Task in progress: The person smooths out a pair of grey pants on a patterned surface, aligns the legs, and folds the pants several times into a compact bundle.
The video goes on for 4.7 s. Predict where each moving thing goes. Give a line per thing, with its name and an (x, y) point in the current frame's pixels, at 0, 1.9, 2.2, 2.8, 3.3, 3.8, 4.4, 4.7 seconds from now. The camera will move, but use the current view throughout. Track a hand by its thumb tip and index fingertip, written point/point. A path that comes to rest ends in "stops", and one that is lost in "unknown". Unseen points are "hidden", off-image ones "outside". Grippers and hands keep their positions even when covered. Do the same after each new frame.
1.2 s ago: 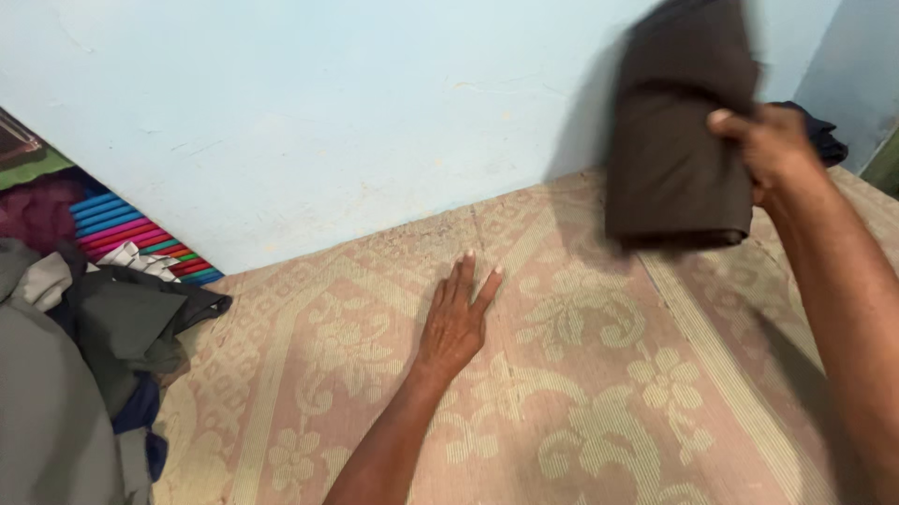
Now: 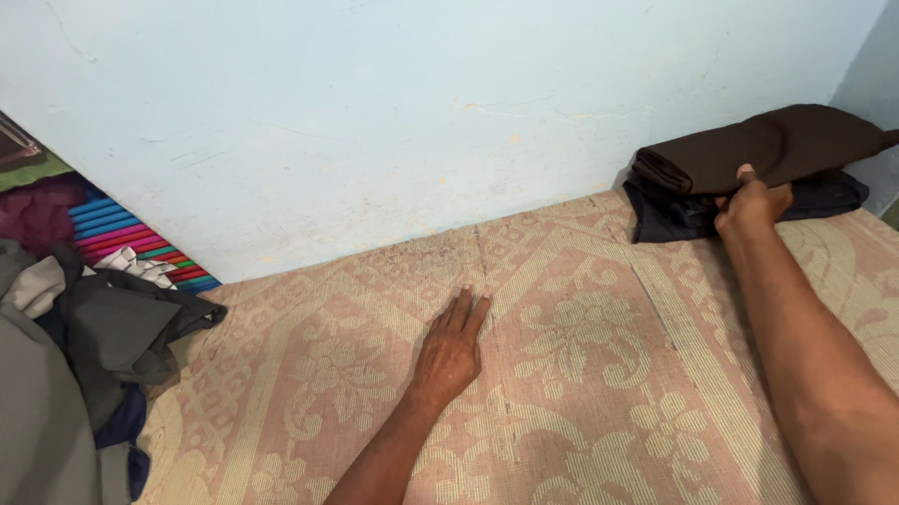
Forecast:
folded dark brown pants: (759, 147) (669, 214) stops
grey pants: (39, 407) (39, 407) (39, 407) outside outside (267, 441) (380, 351) (412, 348)
left hand: (469, 337)/(483, 297) (354, 325)/(323, 311) (304, 339)/(276, 335) outside (320, 347)/(317, 349) (368, 382)/(332, 353) (195, 369)/(187, 379) (310, 378)/(284, 367)

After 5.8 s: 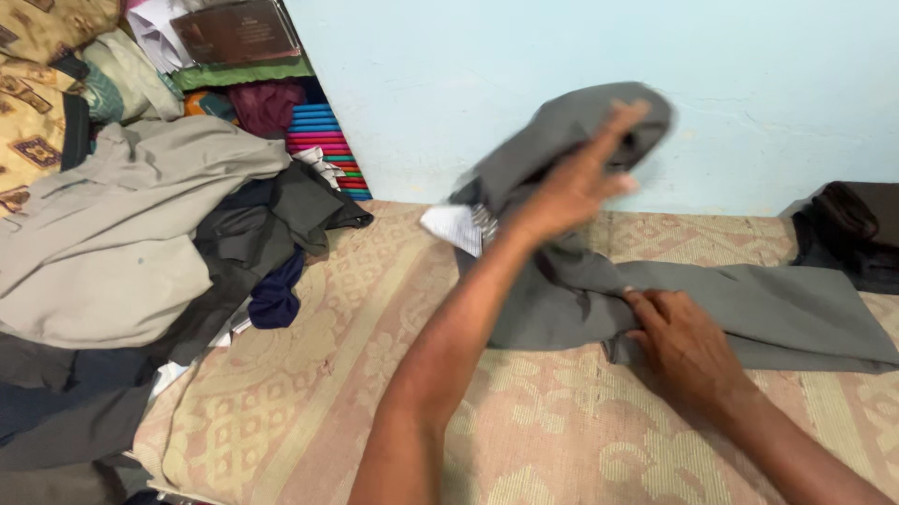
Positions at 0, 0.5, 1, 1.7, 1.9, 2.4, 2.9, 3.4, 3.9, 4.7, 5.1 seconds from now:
grey pants: (576, 274) (611, 260) (611, 259) (586, 271) (584, 272) (602, 275) (614, 284) (636, 287) (642, 302) (619, 243) (621, 244)
left hand: (618, 190)/(625, 129) (495, 323)/(515, 293) (518, 289)/(509, 266) (397, 284)/(391, 281) (403, 293)/(393, 285) (446, 284)/(437, 253) (490, 200)/(489, 200) (663, 361)/(662, 355) (516, 286)/(486, 224) (427, 255)/(401, 213) (411, 218)/(402, 207)
right hand: (629, 339)/(631, 295) (639, 360)/(650, 285) (653, 336)/(671, 297) (676, 320)/(691, 322) (675, 345)/(678, 334) (734, 350)/(764, 361) (729, 330)/(753, 334) (731, 308)/(737, 286) (743, 347)/(778, 298) (822, 237)/(855, 205) (697, 266)/(693, 255)

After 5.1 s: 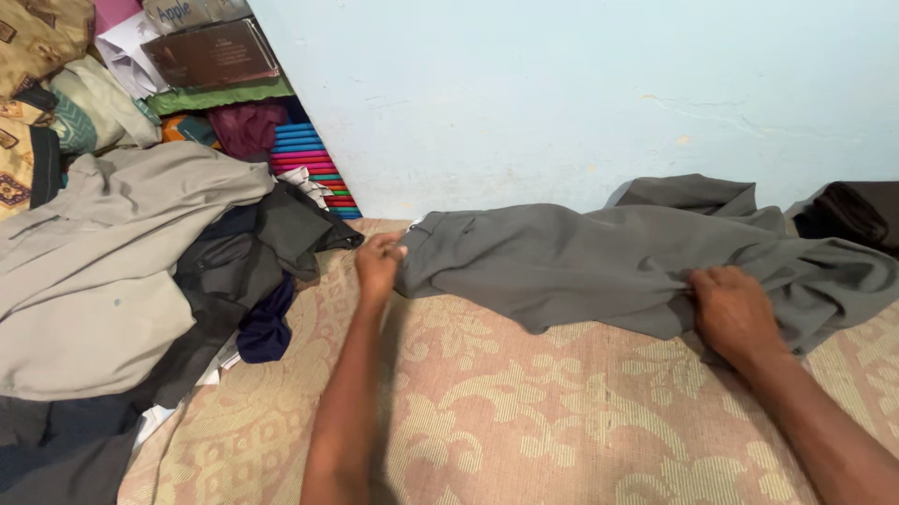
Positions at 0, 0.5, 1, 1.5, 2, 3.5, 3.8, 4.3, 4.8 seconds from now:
grey pants: (618, 267) (607, 309) (615, 310) (614, 310) (604, 306) (478, 370) (482, 369) (500, 357) (508, 379)
left hand: (401, 249)/(391, 237) (406, 306)/(400, 297) (428, 288)/(406, 272) (431, 293)/(411, 282) (397, 264)/(383, 257) (276, 321)/(250, 304) (409, 312)/(399, 293) (560, 495)/(573, 429) outside
right hand: (698, 286)/(693, 275) (714, 328)/(716, 297) (700, 317)/(704, 290) (710, 306)/(712, 290) (728, 282)/(734, 271) (686, 437)/(678, 412) (787, 350)/(828, 337) outside (881, 376)/outside

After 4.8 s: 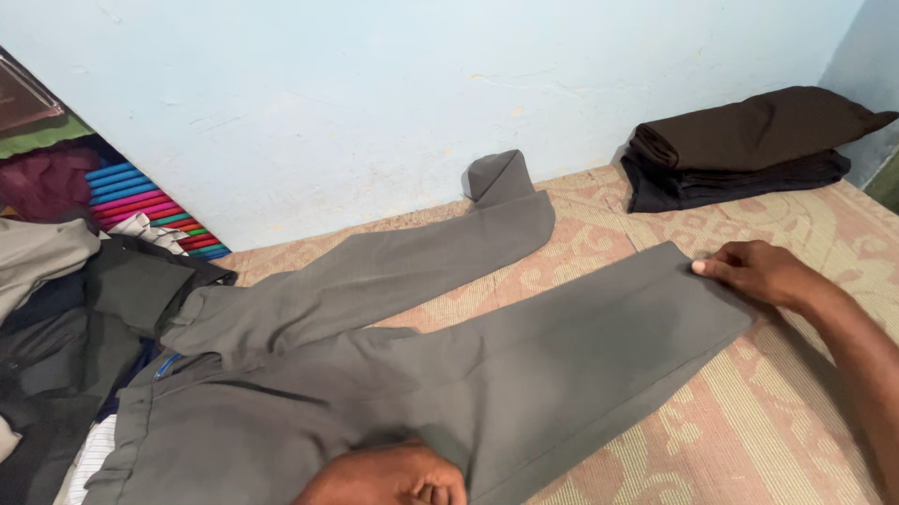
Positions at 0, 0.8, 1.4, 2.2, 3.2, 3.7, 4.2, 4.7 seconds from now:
grey pants: (407, 379) (425, 371) (427, 373) (437, 384) (431, 358) (445, 350) (439, 355) (437, 356)
left hand: (446, 504)/(449, 497) (383, 371)/(378, 342) (451, 496)/(444, 491) (328, 343)/(326, 332) (328, 304)/(319, 290) (348, 261)/(330, 241) (285, 206)/(267, 197) (213, 347)/(172, 357)
right hand: (694, 270)/(712, 273) (766, 277)/(779, 264) (781, 292)/(772, 270) (703, 257)/(716, 249) (729, 232)/(722, 225) (731, 242)/(735, 238) (705, 244)/(717, 238) (707, 251)/(724, 244)

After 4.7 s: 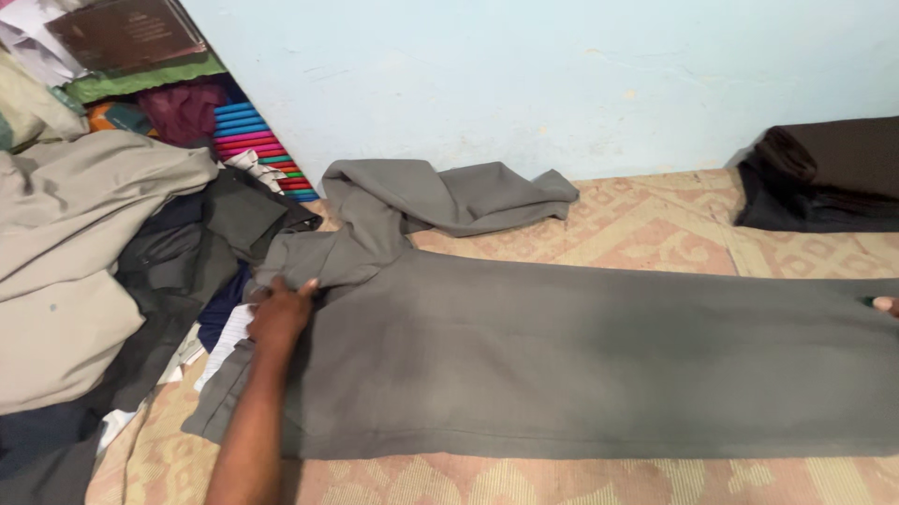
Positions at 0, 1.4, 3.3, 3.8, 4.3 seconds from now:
left hand: (314, 281)/(280, 281) (575, 468)/(569, 449) (521, 313)/(516, 281) (475, 305)/(467, 260) (335, 335)/(317, 298)
right hand: (855, 292)/(880, 288) outside/(898, 283) unknown

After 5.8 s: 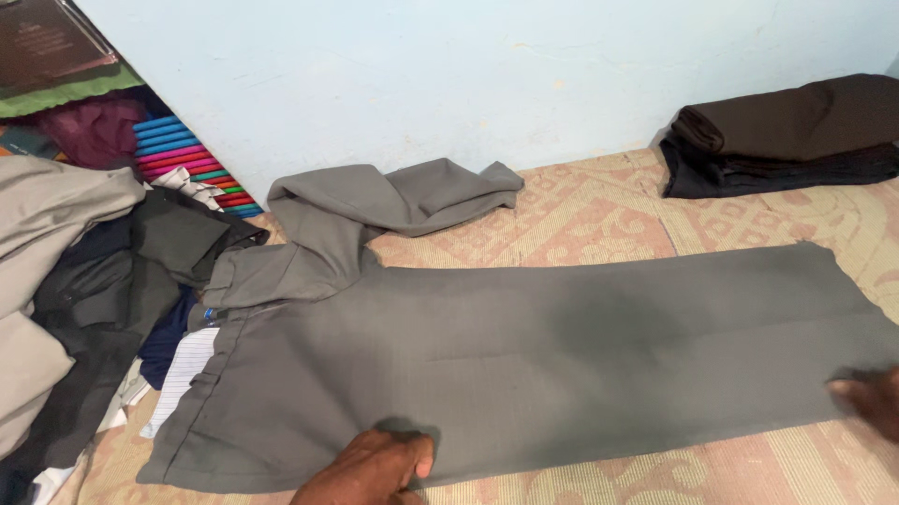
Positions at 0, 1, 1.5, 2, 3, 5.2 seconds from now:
grey pants: (464, 351) (465, 344) (480, 338) (481, 335) (465, 335) (483, 346)
left hand: (411, 498)/(423, 465) (388, 268)/(381, 255) (408, 307)/(399, 270) (231, 372)/(192, 373) (536, 332)/(524, 284) (429, 303)/(416, 270)
right hand: (795, 414)/(821, 412) (792, 246)/(815, 248) (784, 253)/(808, 252) unknown

